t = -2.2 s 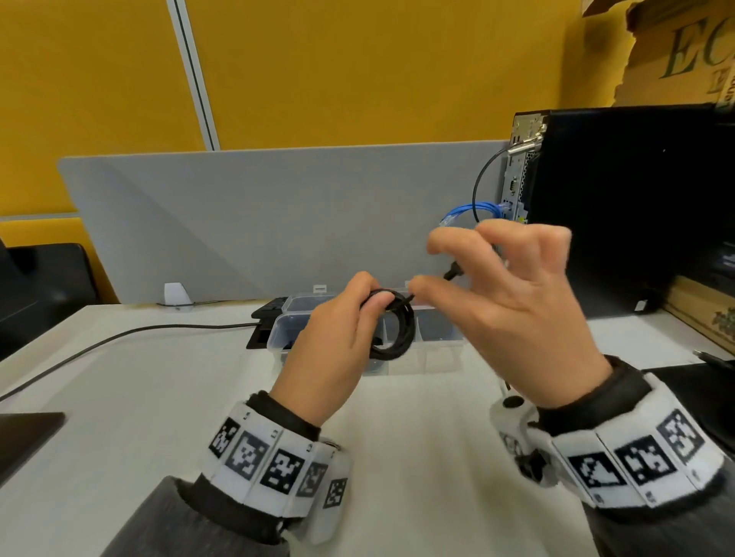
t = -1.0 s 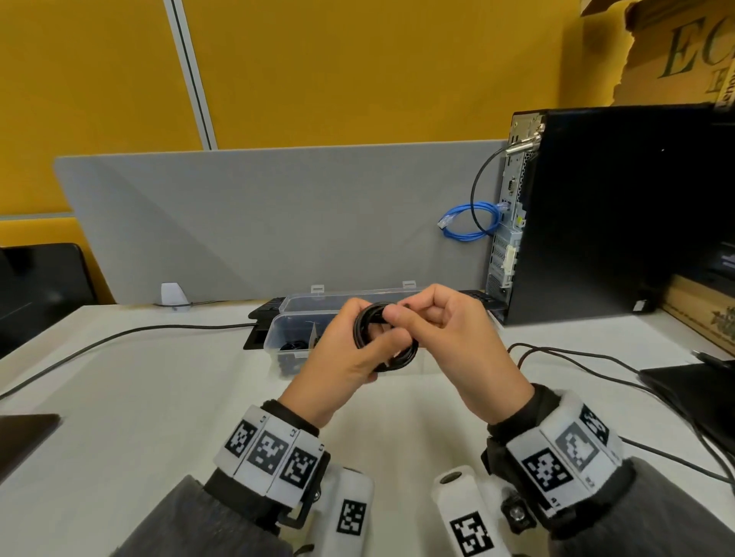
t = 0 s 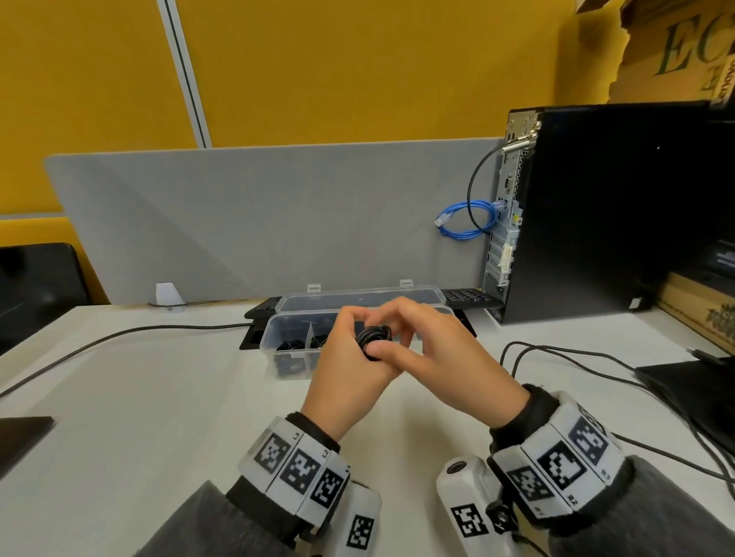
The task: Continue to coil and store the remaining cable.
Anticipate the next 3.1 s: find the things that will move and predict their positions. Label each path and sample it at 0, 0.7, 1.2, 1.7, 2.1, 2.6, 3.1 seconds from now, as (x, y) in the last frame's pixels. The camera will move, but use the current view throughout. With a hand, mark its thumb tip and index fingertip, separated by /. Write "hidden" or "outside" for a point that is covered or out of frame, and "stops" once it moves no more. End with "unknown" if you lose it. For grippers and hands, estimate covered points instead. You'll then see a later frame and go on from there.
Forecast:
short black cable: (373, 340) (393, 308) (394, 342) stops
long black cable: (609, 373) (609, 373) (609, 373) (609, 373) (543, 434) (470, 360) (390, 397)
left hand: (401, 353)/(387, 320) (354, 340)/(365, 339) (358, 337)/(365, 337) (357, 339)/(364, 338) (355, 341)/(361, 340) (466, 288)/(485, 298) (340, 241)/(351, 266)
right hand: (365, 344)/(362, 326) (400, 292)/(408, 297) (400, 326)/(398, 315) (420, 286)/(417, 288) (505, 362)/(506, 360) (539, 161)/(527, 149) (509, 241)/(504, 185)

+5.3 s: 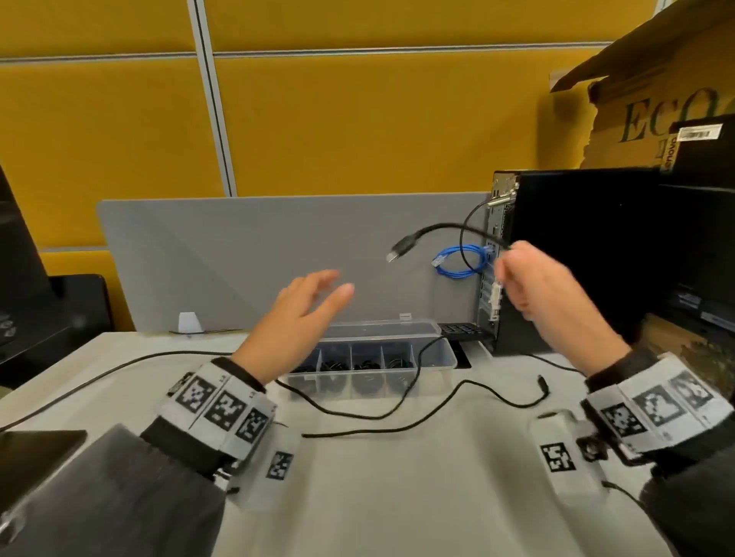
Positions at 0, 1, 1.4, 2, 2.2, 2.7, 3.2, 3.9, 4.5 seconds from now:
long black cable: (413, 385) (383, 365) (395, 335) (389, 368) (379, 332) (358, 364) (353, 360) (310, 349) (435, 403)
clear plastic compartment box: (365, 363) (365, 363) (365, 363) (365, 363) (399, 362) (401, 354) stops
left hand: (349, 289)/(344, 275) (344, 273)/(368, 262) (375, 291)/(406, 325) (321, 301)/(299, 333) (294, 273)/(274, 308) (254, 277)/(240, 314) (261, 268)/(257, 308) (253, 253)/(244, 295) (312, 276)/(307, 317)
right hand: (507, 262)/(499, 285) (367, 381)/(356, 392) (415, 303)/(415, 315) (493, 315)/(498, 332) (511, 250)/(548, 266) (475, 341)/(477, 325) (439, 347)/(452, 345) (367, 337)/(372, 355) (529, 382)/(543, 372)

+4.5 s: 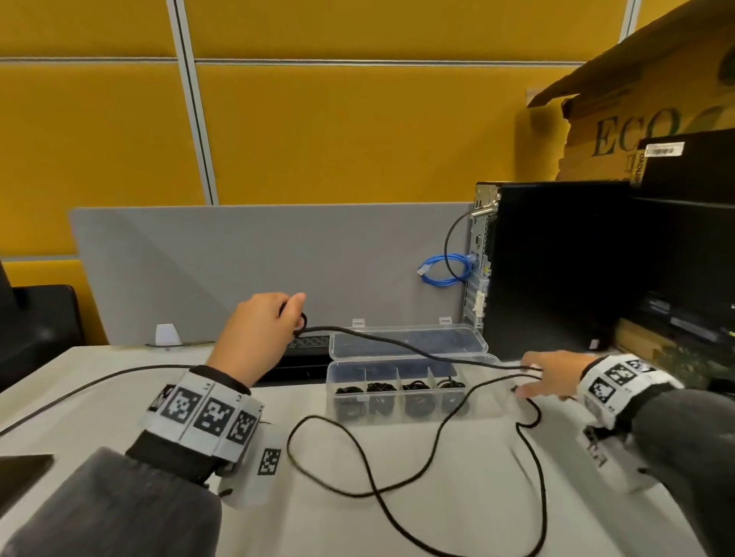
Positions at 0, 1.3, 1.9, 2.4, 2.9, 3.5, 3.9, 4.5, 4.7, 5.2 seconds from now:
long black cable: (425, 413) (495, 345) (361, 349) (380, 353) (355, 362) (452, 307) (374, 344) (394, 314) (378, 330) (345, 345)
left hand: (300, 287)/(295, 329) (264, 307)/(263, 346) (348, 298)/(378, 339) (391, 316)/(396, 374) (394, 389)/(355, 366) (301, 324)/(273, 345) (380, 298)/(393, 349) (262, 314)/(240, 340) (215, 311)/(193, 356) (361, 328)/(334, 367)
right hand: (514, 389)/(527, 378) (512, 281)/(510, 236) (400, 296)/(384, 260) (418, 302)/(413, 308) (403, 384)/(413, 403) (556, 330)/(563, 311) (404, 324)/(387, 332) (535, 326)/(548, 344) (555, 346)/(588, 359) (402, 353)/(391, 377)

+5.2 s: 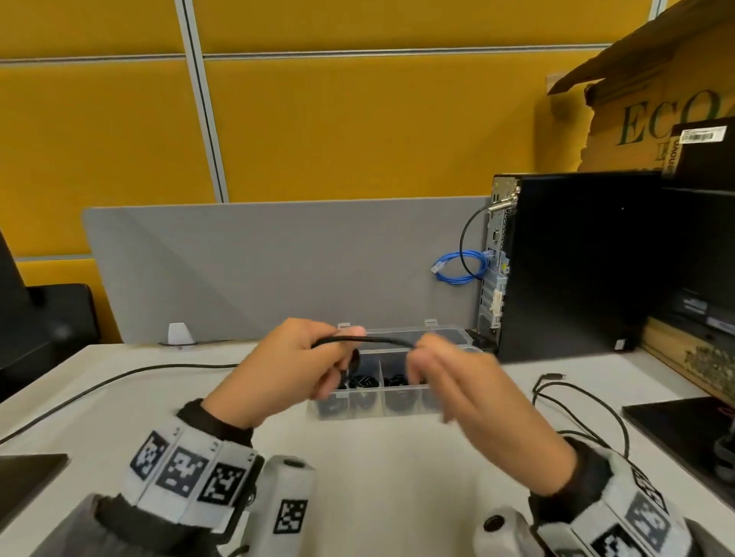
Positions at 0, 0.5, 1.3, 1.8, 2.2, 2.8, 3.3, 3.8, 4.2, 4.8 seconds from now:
long black cable: (356, 350) (375, 386) (350, 356) (351, 298) (322, 372) (299, 340) (374, 333) (369, 418) (366, 346) (351, 372)
left hand: (372, 331)/(344, 374) (412, 423)/(366, 393) (373, 349)/(343, 392) (351, 257)/(382, 270) (343, 391)/(326, 392) (324, 323)/(288, 345) (389, 313)/(408, 321) (397, 378)/(385, 428) (423, 429)/(397, 348) (369, 398)/(380, 388)
right hand: (417, 360)/(405, 386) (428, 392)/(455, 411) (417, 378)/(393, 337) (356, 421)/(355, 442) (475, 356)/(503, 374) (471, 399)/(465, 316) (389, 346)/(373, 358) (432, 342)/(440, 365) (412, 385)/(419, 404) (499, 318)/(499, 334)

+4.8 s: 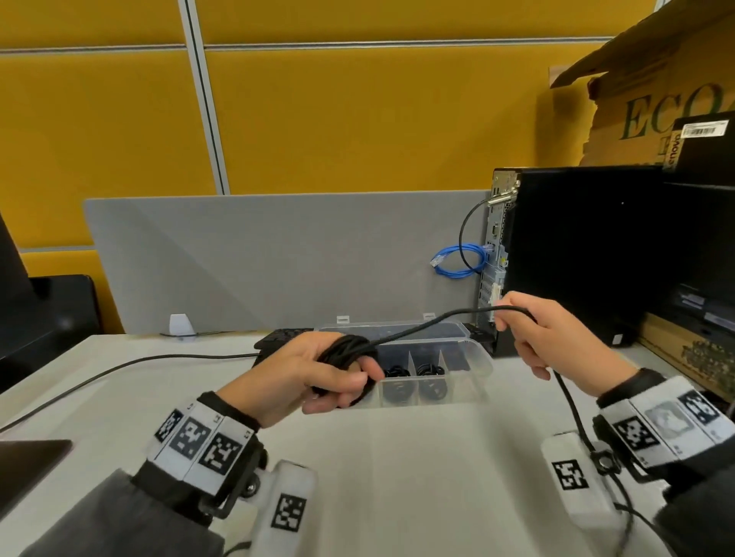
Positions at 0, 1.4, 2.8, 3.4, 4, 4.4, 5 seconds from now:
long black cable: (348, 362) (350, 344) (345, 310) (328, 374) (355, 395) (316, 329) (358, 386)
left hand: (365, 386)/(376, 376) (369, 356)/(379, 358) (346, 306)/(379, 295) (351, 365)/(325, 387) (381, 354)/(355, 394) (313, 306)/(337, 310) (382, 423)/(371, 397)
right hand: (495, 310)/(495, 326) (401, 329)/(426, 355) (353, 449)/(365, 440) (474, 327)/(467, 309) (384, 344)/(372, 311) (351, 408)/(362, 426) (356, 400)/(357, 374)

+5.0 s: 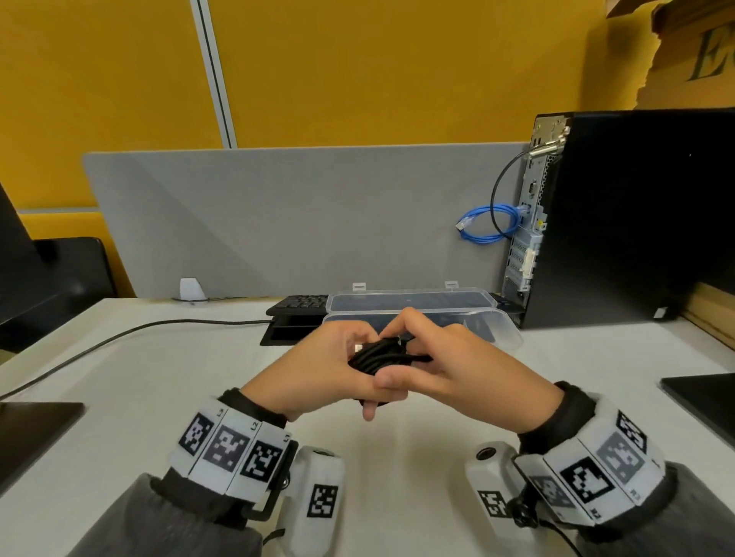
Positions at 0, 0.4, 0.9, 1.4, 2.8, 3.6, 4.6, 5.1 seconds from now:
long black cable: (380, 358) (404, 322) (384, 318) (400, 328) (357, 323) (395, 335) (389, 335) (371, 335)
left hand: (408, 399)/(394, 371) (403, 320)/(409, 323) (369, 296)/(378, 309) (382, 301)/(398, 318) (345, 297)/(350, 286) (391, 312)/(407, 304) (383, 310)/(397, 309) (367, 309)/(371, 314)
right hand: (380, 375)/(379, 346) (429, 288)/(404, 325) (444, 291)/(427, 298) (441, 293)/(423, 293) (441, 306)/(436, 298) (430, 297)/(412, 294) (421, 309)/(406, 301) (384, 335)/(396, 287)

